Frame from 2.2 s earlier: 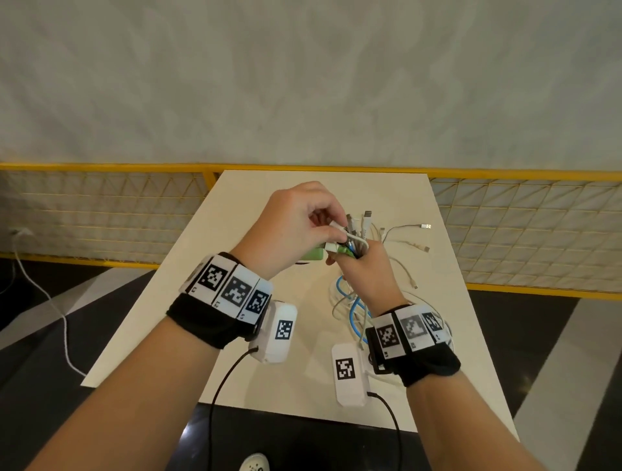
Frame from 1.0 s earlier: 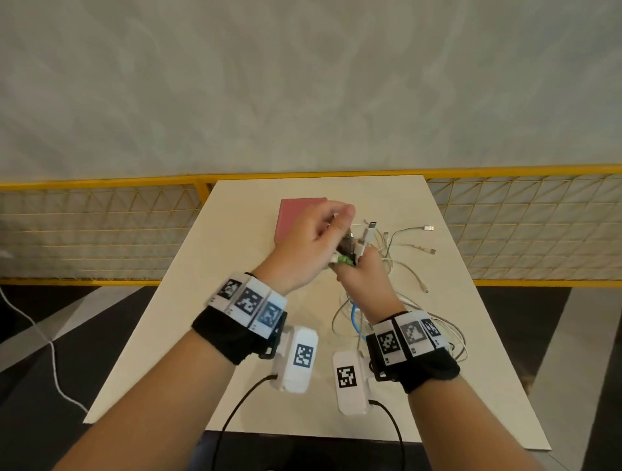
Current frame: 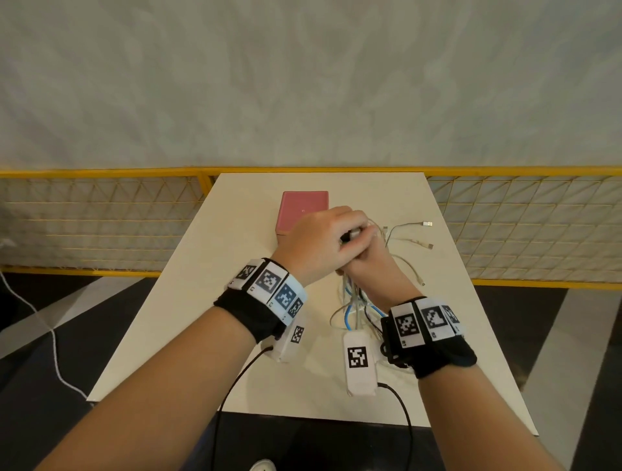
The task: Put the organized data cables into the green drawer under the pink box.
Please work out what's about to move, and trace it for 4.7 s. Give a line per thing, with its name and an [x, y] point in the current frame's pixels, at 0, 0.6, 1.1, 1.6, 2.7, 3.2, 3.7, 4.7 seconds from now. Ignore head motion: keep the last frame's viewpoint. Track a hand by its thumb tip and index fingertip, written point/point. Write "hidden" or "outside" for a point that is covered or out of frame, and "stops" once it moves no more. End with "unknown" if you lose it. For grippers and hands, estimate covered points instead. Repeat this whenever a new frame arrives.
bundle of white, blue and black data cables: [354, 289] [352, 274] [365, 297] [348, 235] [318, 230] [300, 214] [310, 241] [324, 221]
left hand: [373, 225]/[357, 236] [336, 207]/[328, 217] [365, 280]/[357, 227] [324, 207]/[314, 223] [312, 184]/[337, 189] [319, 167]/[306, 212] [338, 232]/[318, 248] [331, 206]/[316, 236]
right hand: [333, 254]/[330, 250] [334, 248]/[335, 270] [325, 257]/[327, 269] [351, 237]/[353, 258] [312, 258]/[306, 228] [294, 254]/[295, 257] [330, 237]/[323, 222] [346, 205]/[331, 220]

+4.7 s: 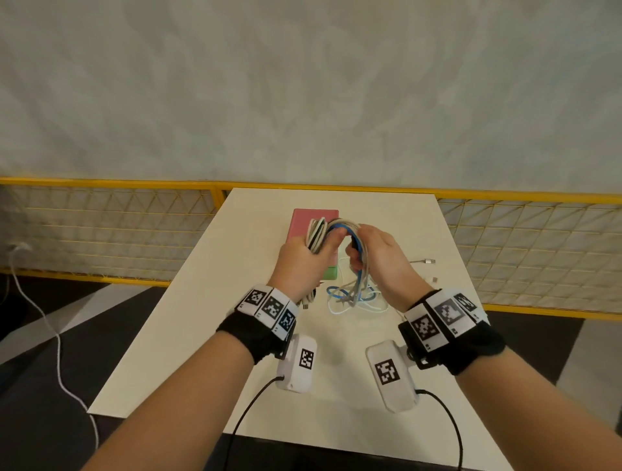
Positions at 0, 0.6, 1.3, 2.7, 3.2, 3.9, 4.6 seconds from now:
bundle of white, blue and black data cables: [335, 243] [325, 259] [289, 228] [314, 249] [297, 237] [277, 229] [274, 233]
left hand: [343, 228]/[327, 257] [346, 254]/[338, 258] [317, 204]/[306, 227] [331, 257]/[317, 263] [311, 211]/[298, 232] [308, 221]/[294, 231] [301, 206]/[290, 236]
right hand: [358, 227]/[343, 242] [338, 248]/[314, 248] [306, 290]/[305, 281] [327, 252]/[307, 227] [333, 264]/[330, 262] [315, 227]/[311, 223] [310, 216]/[302, 227]

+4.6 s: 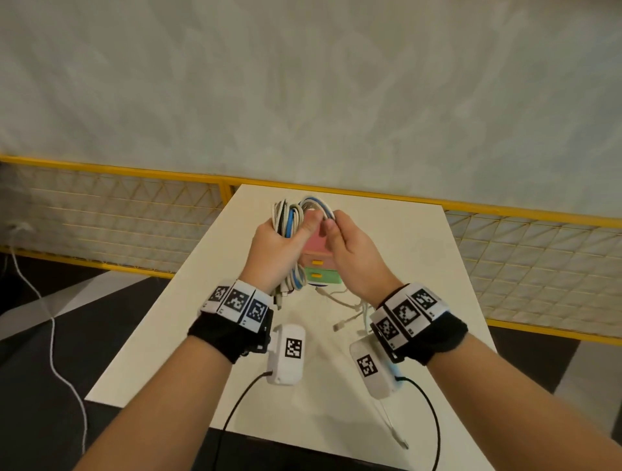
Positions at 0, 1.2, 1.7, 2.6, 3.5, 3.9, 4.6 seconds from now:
bundle of white, blue and black data cables: [292, 233] [282, 203] [288, 246] [304, 244] [310, 225] [301, 225] [303, 217]
left hand: [321, 209]/[307, 238] [310, 188]/[302, 195] [320, 237]/[303, 253] [322, 239]/[318, 244] [333, 236]/[322, 215] [327, 230]/[319, 216] [326, 220]/[311, 208]
right hand: [328, 219]/[320, 229] [293, 276]/[297, 243] [326, 257]/[328, 263] [343, 236]/[349, 242] [331, 225]/[312, 229] [325, 223]/[308, 224] [333, 233]/[317, 244]

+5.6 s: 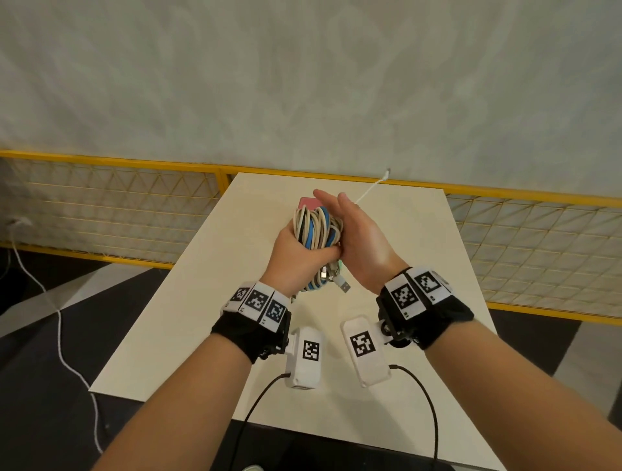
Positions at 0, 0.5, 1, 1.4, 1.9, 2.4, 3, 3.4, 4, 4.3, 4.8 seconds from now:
bundle of white, blue and black data cables: [317, 238] [300, 235] [297, 223] [283, 199] [297, 227] [303, 238] [303, 238] [325, 269] stops
green plastic drawer: [315, 259] [315, 259] [315, 259] [315, 259] [315, 259] [290, 228] [305, 260] [320, 275] [318, 294] stops
left hand: [336, 251]/[329, 228] [325, 244]/[317, 233] [323, 232]/[308, 207] [301, 216]/[299, 186] [299, 243]/[300, 211] [295, 252]/[307, 218] [297, 253]/[303, 225] [325, 280]/[318, 275] [323, 287]/[309, 269] [320, 271]/[314, 269] [319, 282]/[308, 272]
right hand: [335, 197]/[312, 193] [342, 220]/[338, 230] [314, 222]/[290, 228] [288, 226]/[270, 192] [326, 258]/[342, 251] [315, 270]/[326, 265] [328, 282]/[345, 258] [324, 282]/[347, 252] [333, 293]/[331, 257] stops

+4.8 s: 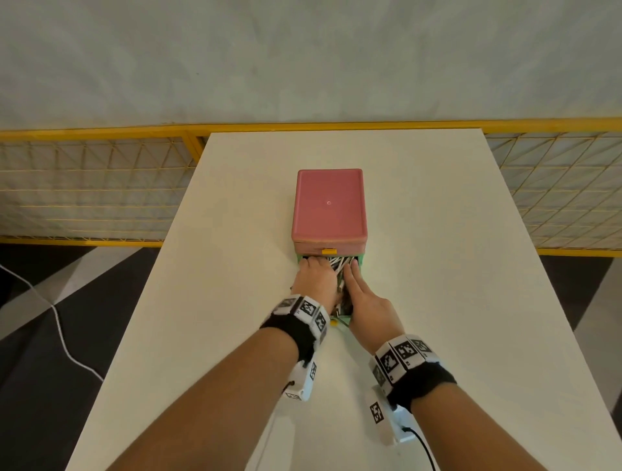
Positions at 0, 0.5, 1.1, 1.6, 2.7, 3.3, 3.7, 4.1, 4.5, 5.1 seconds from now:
bundle of white, blue and black data cables: [339, 275] [340, 279] [336, 278] [336, 279] [333, 275] [329, 279] [331, 279] [326, 276] [326, 271] [321, 265]
green plastic drawer: [337, 296] [337, 296] [337, 296] [337, 296] [337, 296] [337, 296] [337, 296] [337, 296] [328, 289] [326, 276]
left hand: [335, 290]/[319, 276] [345, 293]/[351, 279] [344, 298]/[350, 287] [332, 311]/[342, 298] [327, 291]/[348, 276] [325, 297]/[328, 296] [316, 299]/[324, 294] [308, 306]/[322, 278] [290, 252]/[318, 219] [286, 253]/[316, 217]
right hand: [354, 310]/[347, 262] [358, 304]/[347, 294] [348, 307]/[340, 297] [362, 294]/[361, 286] [355, 325]/[347, 319] [337, 326]/[341, 300] [338, 312]/[332, 274] [345, 313]/[326, 275] [344, 296]/[329, 263] [343, 285]/[329, 262]

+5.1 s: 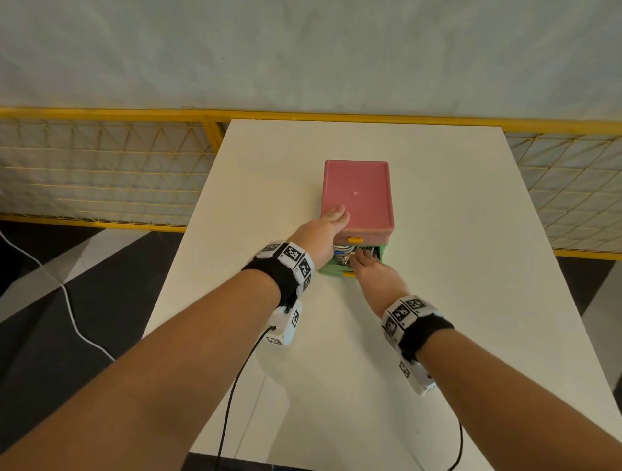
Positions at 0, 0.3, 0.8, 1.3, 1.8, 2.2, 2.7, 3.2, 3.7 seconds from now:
green plastic drawer: [347, 265] [349, 266] [348, 266] [350, 266] [352, 264] [348, 263] [347, 259] [354, 258] [357, 256]
right hand: [368, 273]/[354, 251] [376, 265]/[361, 263] [367, 269]/[363, 267] [378, 284]/[368, 276] [379, 272]/[364, 261] [364, 266]/[353, 246] [364, 272]/[354, 252] [378, 252]/[380, 249] [359, 261]/[390, 239]

